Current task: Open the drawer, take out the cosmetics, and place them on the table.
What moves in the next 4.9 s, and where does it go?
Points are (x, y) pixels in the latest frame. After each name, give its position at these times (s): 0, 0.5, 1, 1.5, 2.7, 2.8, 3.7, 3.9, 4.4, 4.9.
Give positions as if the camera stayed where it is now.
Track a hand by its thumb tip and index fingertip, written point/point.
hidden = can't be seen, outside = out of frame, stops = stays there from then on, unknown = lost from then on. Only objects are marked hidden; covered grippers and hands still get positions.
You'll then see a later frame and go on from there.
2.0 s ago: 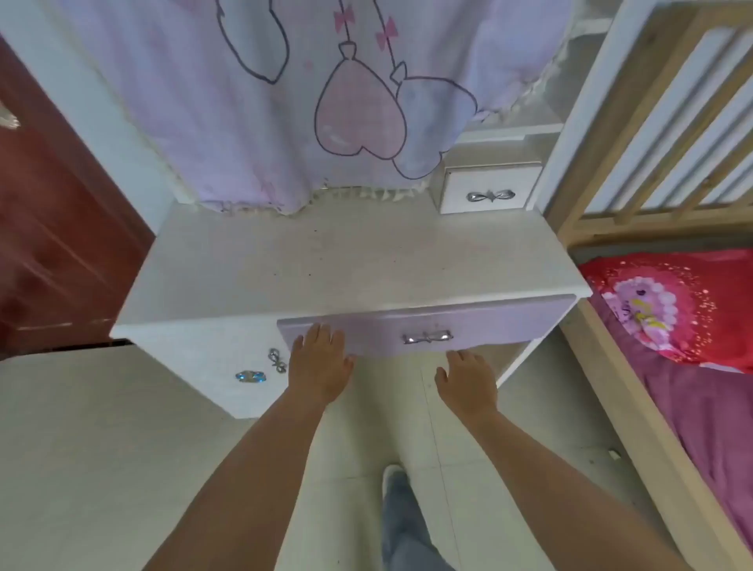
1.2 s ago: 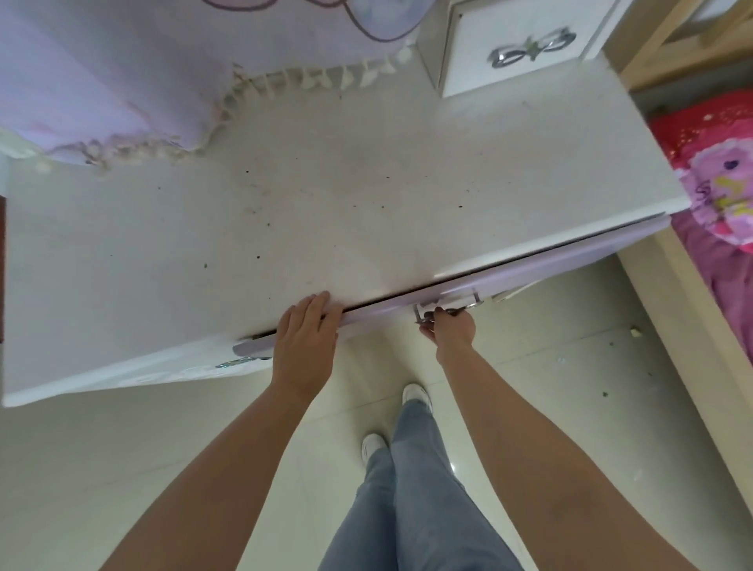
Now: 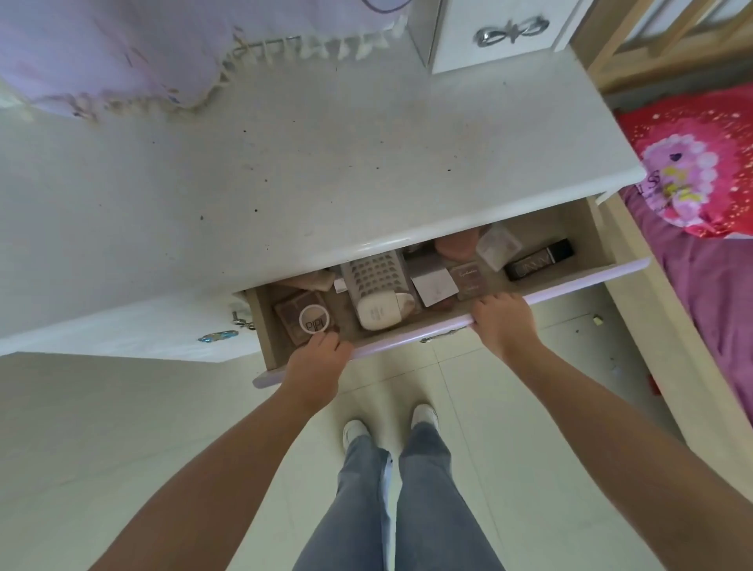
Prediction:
wooden drawer with lilac front: (441, 288) (445, 298) (439, 307) stops
small round white jar: (314, 319) (314, 319) (319, 326) (318, 331) outside outside outside stops
squat white cosmetic bottle: (385, 308) (385, 308) (379, 326) (365, 326) (32, 269) (30, 273) (57, 276) stops
brown square contour palette: (300, 314) (300, 314) (300, 314) (300, 314) hidden hidden (316, 329) (328, 338) (306, 345) (209, 365)
peach cosmetic tube: (308, 280) (308, 280) (308, 280) (308, 280) (308, 280) (308, 280) (308, 280) (308, 280) (308, 280) (289, 336)
left hand: (318, 397)/(332, 375) (324, 433)/(340, 403) (304, 345)/(303, 328) (330, 339)/(323, 333) outside outside (307, 328)/(301, 309) (303, 335)/(299, 322) (287, 353)/(281, 351) (191, 377)/(188, 382)
right hand: (474, 314)/(477, 310) (490, 367)/(492, 348) (383, 328)/(383, 311) (384, 344)/(379, 323) (50, 244)/(68, 229) (49, 245)/(68, 233) (359, 314)/(361, 302) (335, 306)/(329, 285) (322, 300)/(328, 299) (308, 344)/(302, 322)

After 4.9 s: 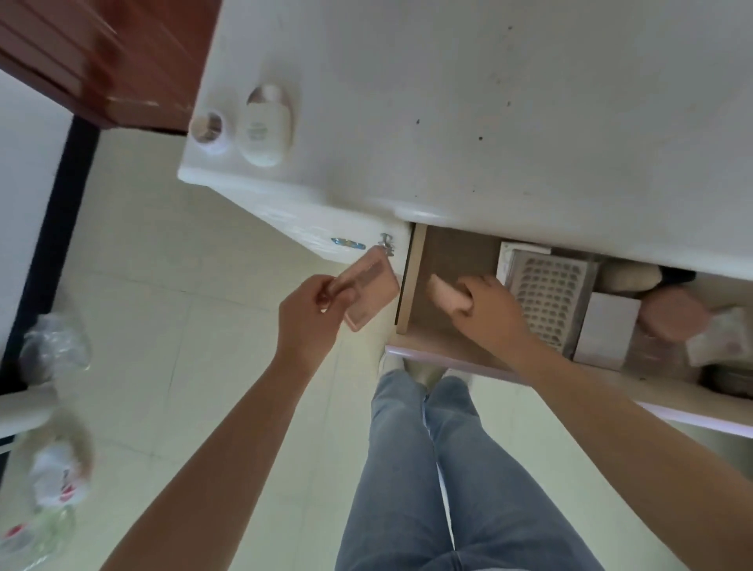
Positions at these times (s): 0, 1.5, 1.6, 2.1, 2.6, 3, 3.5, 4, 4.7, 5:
brown square contour palette: (366, 287) (335, 150) stops
peach cosmetic tube: (448, 295) (399, 155) stops
clear false eyelash box: (547, 300) (547, 300) (547, 300) (542, 304) (552, 315) (486, 192) (485, 161) (492, 173) (496, 168) (496, 168)
silver rectangular palette: (606, 330) (606, 330) (606, 330) (601, 323) (633, 353) (591, 223) (626, 204) (658, 192) (638, 188) (638, 188)
square mirrored silver compact: (515, 257) (515, 257) (515, 257) (515, 257) (515, 257) (515, 257) (515, 257) (515, 257) (515, 257) (525, 272)
left hand: (347, 291)/(344, 296) (444, 237)/(444, 241) (480, 293)/(482, 289) (527, 318)/(511, 306) (510, 340)/(511, 321) (452, 213)/(456, 173) (450, 104)/(472, 89) (471, 117)/(501, 108) (526, 315)/(535, 312) (518, 284)/(507, 237)
right hand: (454, 309)/(454, 282) (548, 230)/(548, 223) (583, 307)/(592, 299) (577, 328)/(645, 310) (644, 358)/(642, 345) (615, 217)/(632, 186) (633, 215)/(672, 190) (652, 206)/(698, 207) (601, 328)/(604, 318) (542, 332)/(551, 295)

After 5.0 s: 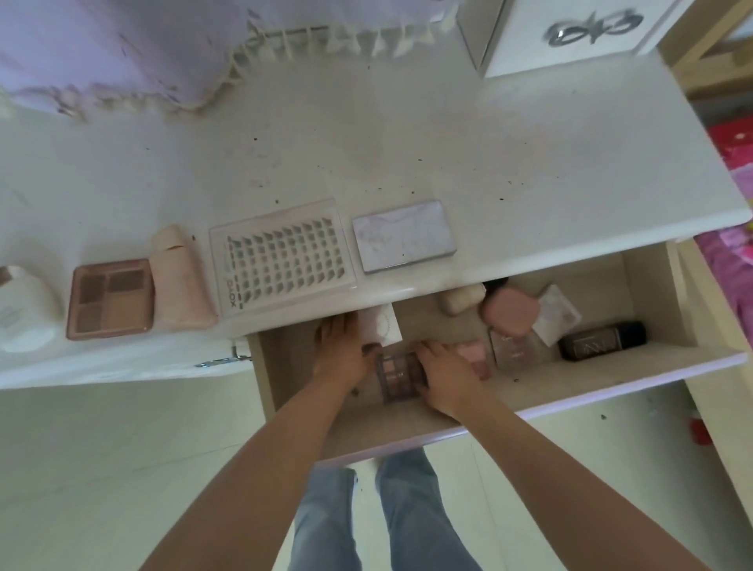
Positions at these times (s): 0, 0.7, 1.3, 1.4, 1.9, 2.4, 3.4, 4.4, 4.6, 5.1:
square mirrored silver compact: (378, 326) (361, 374) (525, 233) (526, 218) (494, 218) stops
nine-shade eyeshadow palette: (400, 374) (420, 379) (620, 237) (609, 218) (558, 209) (566, 208) stops
small clear case of white powder: (443, 365) (443, 365) (443, 365) (443, 365) (443, 365) (443, 364) (606, 235) (621, 193) stops
rounded pink cushion compact: (511, 310) (511, 310) (511, 310) (511, 310) (511, 310) (510, 307) (698, 236) (684, 179) (690, 178) (690, 178)
left hand: (376, 340)/(349, 300) (357, 406)/(339, 359) (518, 271)/(492, 219) (509, 251)/(490, 206) (481, 245)/(469, 210) (445, 371)/(429, 345) (621, 238)/(595, 208) (628, 196)/(605, 186) (605, 290)/(584, 296) (465, 354)/(453, 349)
right hand: (415, 376)/(410, 336) (432, 379)/(430, 367) (644, 210)/(655, 206) (632, 190)/(642, 189) (590, 178)/(589, 164) (537, 321)/(529, 297) (711, 233)/outside (733, 150)/(719, 146) (665, 280)/(648, 273) (612, 348)/(604, 336)

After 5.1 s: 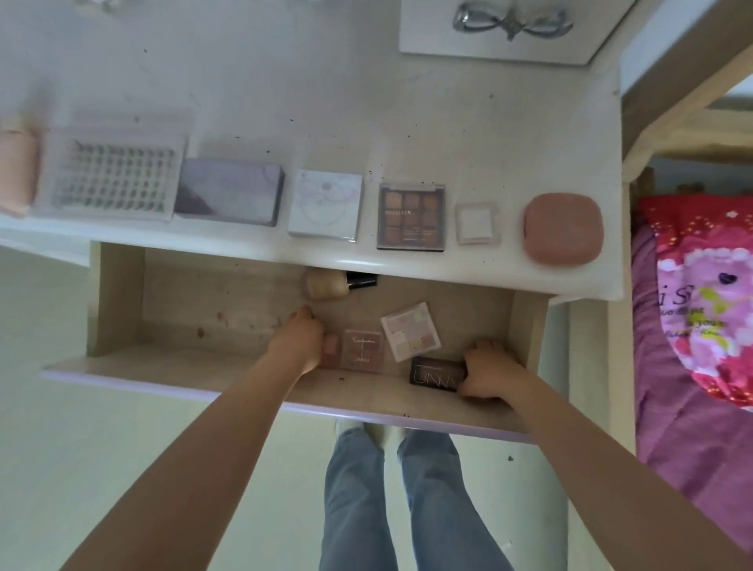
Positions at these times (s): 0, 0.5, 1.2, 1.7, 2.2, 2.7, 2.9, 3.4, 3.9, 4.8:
small pink blush case: (328, 348) (371, 322) (502, 132) (500, 133) (507, 128) stops
dark rectangular foundation bottle: (447, 376) (469, 365) (575, 127) (575, 135) (582, 123) stops
beige foundation bottle with black cap: (335, 283) (335, 283) (335, 283) (335, 283) (335, 283) (347, 284) (346, 322) (389, 137) (367, 98) (352, 107)
clear square concealer palette: (411, 331) (411, 331) (411, 331) (411, 331) (411, 331) (396, 337) (401, 353) (484, 158) (429, 123) (437, 116)
left hand: (312, 337)/(312, 329) (365, 319)/(352, 328) (490, 114)/(491, 111) (481, 110)/(474, 104) (343, 323)/(350, 314) (317, 291)/(332, 254) (314, 331)/(331, 304) (395, 176)/(366, 146) (366, 132)/(346, 126) (236, 435)/(241, 410)
right hand: (459, 386)/(465, 372) (470, 384)/(482, 365) (579, 71)/(586, 91) (598, 79)/(596, 104) (444, 289)/(441, 286) (406, 338)/(399, 300) (395, 372)/(409, 322) (463, 215)/(490, 135) (420, 154)/(426, 103) (359, 344)/(367, 331)

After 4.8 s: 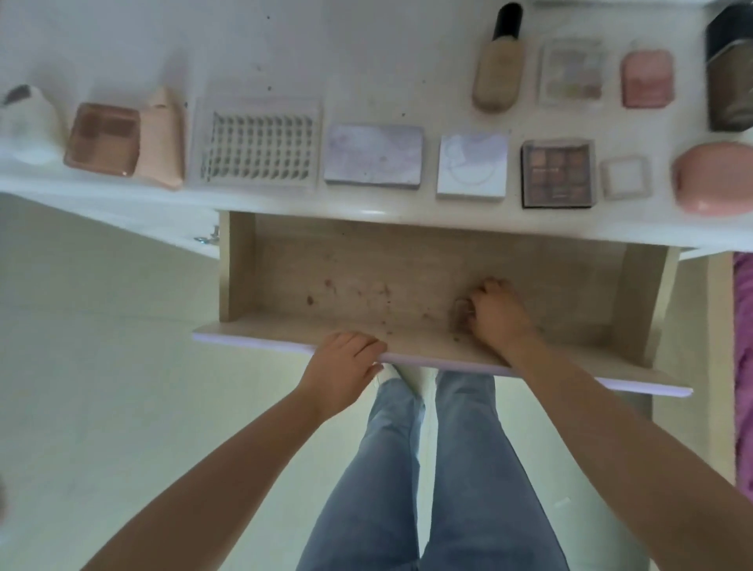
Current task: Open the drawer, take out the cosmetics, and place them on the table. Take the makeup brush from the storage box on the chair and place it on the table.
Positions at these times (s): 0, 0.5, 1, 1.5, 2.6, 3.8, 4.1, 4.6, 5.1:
wooden drawer with lilac front: (441, 300) (441, 300) (441, 300) (441, 300) (436, 293) (438, 246) (460, 262) (460, 262) hidden
silver rectangular palette: (373, 155) (373, 155) (375, 115) (370, 137) (386, 156) (386, 156) (386, 156) hidden hidden
mauve blush in clear square case: (465, 316) (450, 217) (442, 64) (435, 72) (439, 65) (439, 65) (439, 65) hidden hidden
left hand: (373, 390)/(376, 367) (385, 356)/(387, 330) (358, 164)/(350, 144) (390, 191)/(365, 163) (354, 386)/(334, 362) (364, 266)/(349, 230) (265, 257)/(264, 230) outside unknown
right hand: (470, 307)/(472, 294) (447, 205)/(445, 178) (442, 34)/(428, 27) (451, 48)/(441, 41) (516, 398)/(518, 372) (512, 279)/(519, 245) (352, 245)/(345, 213) outside unknown

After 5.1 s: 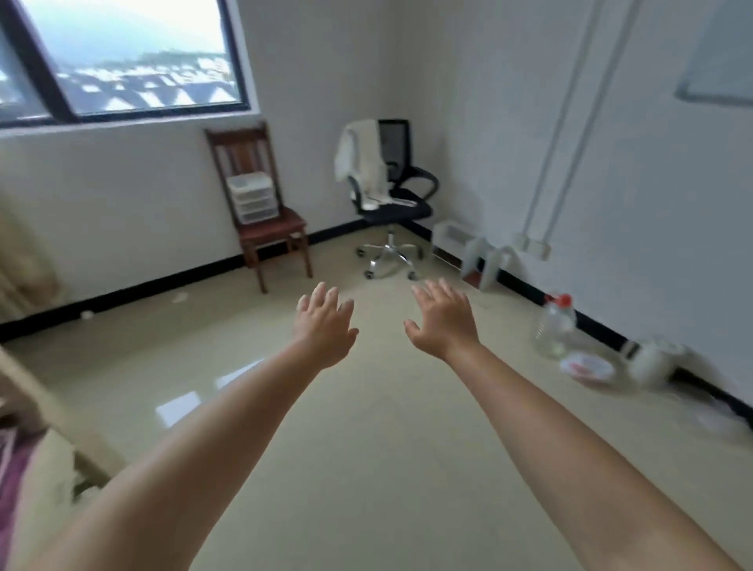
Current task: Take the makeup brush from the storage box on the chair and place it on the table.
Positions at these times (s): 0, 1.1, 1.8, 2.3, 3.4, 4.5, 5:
left hand: (356, 325)/(347, 293) (232, 156)/(221, 154) (229, 155)/(222, 158) (222, 172)/(217, 175) (234, 189)/(228, 185) (235, 205)/(234, 206) (237, 205)/(236, 207)
right hand: (406, 319)/(414, 282) (258, 150)/(261, 140) (258, 156)/(261, 153) (250, 178)/(254, 181) (255, 201)/(256, 201) (263, 204)/(255, 204) (263, 206)/(259, 209)

